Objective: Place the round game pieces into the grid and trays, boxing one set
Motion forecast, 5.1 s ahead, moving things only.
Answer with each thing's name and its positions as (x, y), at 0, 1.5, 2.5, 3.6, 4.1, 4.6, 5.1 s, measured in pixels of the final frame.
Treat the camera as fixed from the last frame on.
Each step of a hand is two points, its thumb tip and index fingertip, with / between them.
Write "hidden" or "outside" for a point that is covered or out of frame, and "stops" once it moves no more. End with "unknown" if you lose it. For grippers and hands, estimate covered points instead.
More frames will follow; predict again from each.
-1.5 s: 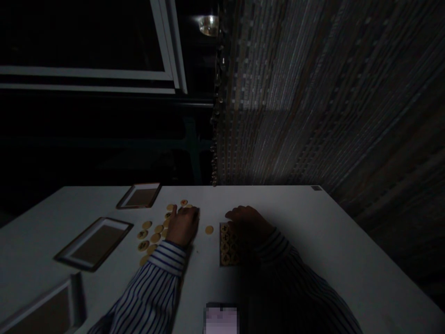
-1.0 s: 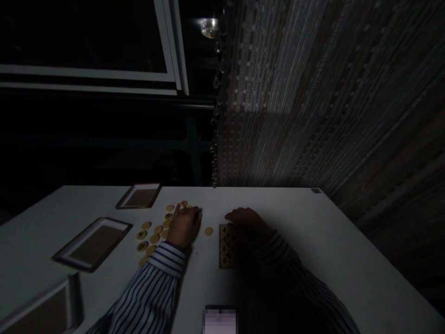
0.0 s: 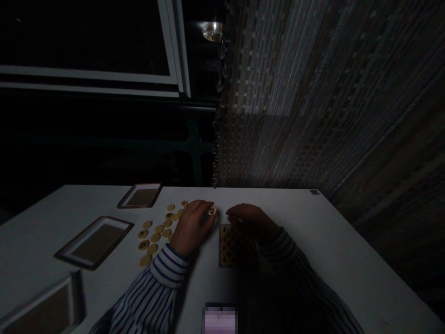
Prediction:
round wooden game piece: (212, 212) (230, 220) stops
left hand: (214, 215)/(215, 205) (229, 227)/(231, 214) (225, 218)/(225, 213) stops

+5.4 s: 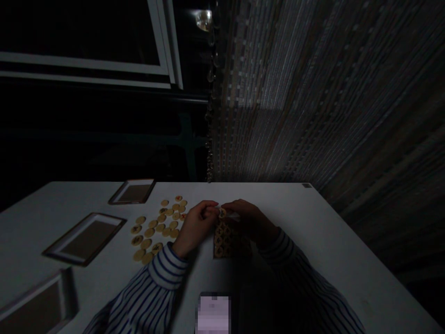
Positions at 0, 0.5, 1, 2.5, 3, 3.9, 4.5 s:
round wooden game piece: (222, 212) (225, 212) (236, 216) hidden hidden hidden hidden
left hand: (219, 211)/(219, 206) (219, 214)/(221, 207) (216, 220)/(221, 211) (215, 223)/(219, 212) stops
right hand: (225, 221)/(221, 211) (228, 220)/(224, 213) (238, 220)/(238, 220) (239, 222)/(241, 221) (239, 222)/(241, 222) stops

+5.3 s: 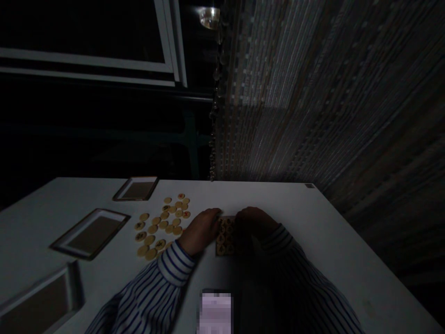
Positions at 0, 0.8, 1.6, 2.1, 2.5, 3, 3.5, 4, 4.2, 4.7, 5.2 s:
left hand: (217, 222)/(222, 211) (217, 220)/(222, 210) (193, 209)/(195, 209) (133, 217)/(136, 216) (126, 228)/(129, 221) (129, 242)/(133, 229) (130, 241)/(138, 230) (130, 243)/(139, 230) (128, 242)/(138, 230) (120, 233)/(124, 227) (125, 235)/(133, 227)
right hand: (240, 222)/(240, 222) (249, 208)/(249, 207) (244, 206)/(240, 203) (235, 208)/(230, 203) (208, 211)/(204, 208) (163, 221)/(166, 221) (138, 238)/(147, 231) (137, 239)/(145, 232) (136, 240)/(143, 233) (131, 236)/(135, 231) (132, 237)/(133, 231)

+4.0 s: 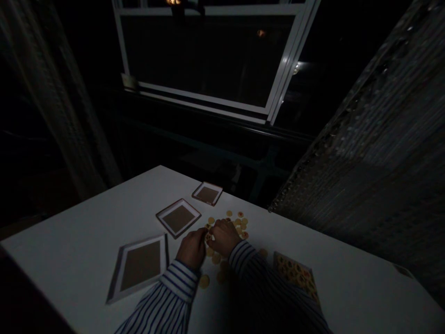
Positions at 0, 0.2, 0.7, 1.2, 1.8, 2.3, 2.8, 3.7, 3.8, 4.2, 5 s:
round wooden game piece: (210, 237) (210, 237) (210, 232) (214, 231) (219, 236) (241, 244) (256, 250) (272, 264) (275, 270) (282, 278) (284, 284)
left hand: (202, 239)/(208, 231) (202, 238)/(208, 231) (207, 229)/(206, 225) (213, 234)/(215, 228) (224, 241)/(223, 233) (258, 259)/(249, 243) (277, 267)/(267, 250) (296, 279)/(288, 266) (295, 283)/(288, 270) (304, 292)/(296, 280) (301, 291)/(299, 285)
right hand: (209, 239)/(213, 236) (208, 239)/(212, 236) (211, 236)/(212, 232) (217, 238)/(216, 233) (251, 254)/(248, 240) (285, 272)/(279, 258) (307, 282)/(298, 269) (324, 291)/(314, 278) (320, 293)/(311, 279) (306, 292)/(296, 286) (306, 294)/(295, 287)

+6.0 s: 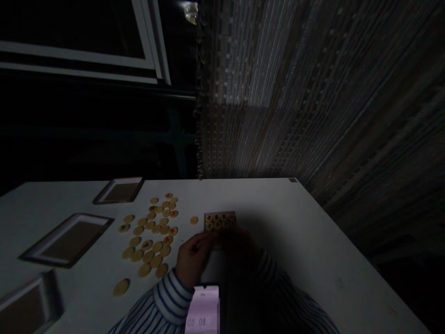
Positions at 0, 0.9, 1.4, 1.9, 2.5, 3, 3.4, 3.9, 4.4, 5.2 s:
round wooden game piece: (218, 235) (214, 233) (215, 233) (216, 234) (216, 234) (216, 233) (218, 234) (214, 233) (218, 224) (236, 208)
left hand: (214, 238)/(215, 236) (210, 234)/(211, 231) (212, 236)/(211, 232) (214, 238)/(213, 235) (214, 237)/(212, 235) (213, 237)/(213, 231) (215, 239)/(215, 234) (211, 235)/(211, 231) (214, 226)/(218, 221) (201, 228)/(201, 225)
right hand: (219, 238)/(215, 234) (219, 238)/(215, 234) (219, 238)/(215, 233) (219, 238)/(214, 235) (219, 237)/(214, 234) (218, 238)/(213, 233) (220, 236)/(216, 234) (219, 239)/(214, 235) (217, 233)/(215, 223) (237, 210)/(235, 205)

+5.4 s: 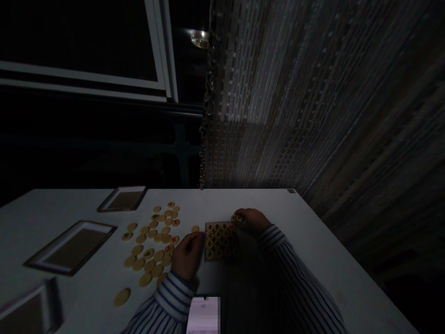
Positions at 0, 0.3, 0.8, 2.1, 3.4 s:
right hand: (235, 221)/(234, 217) (235, 226)/(233, 221) (234, 228)/(232, 224) (235, 228)/(231, 225) (240, 234)/(235, 229)

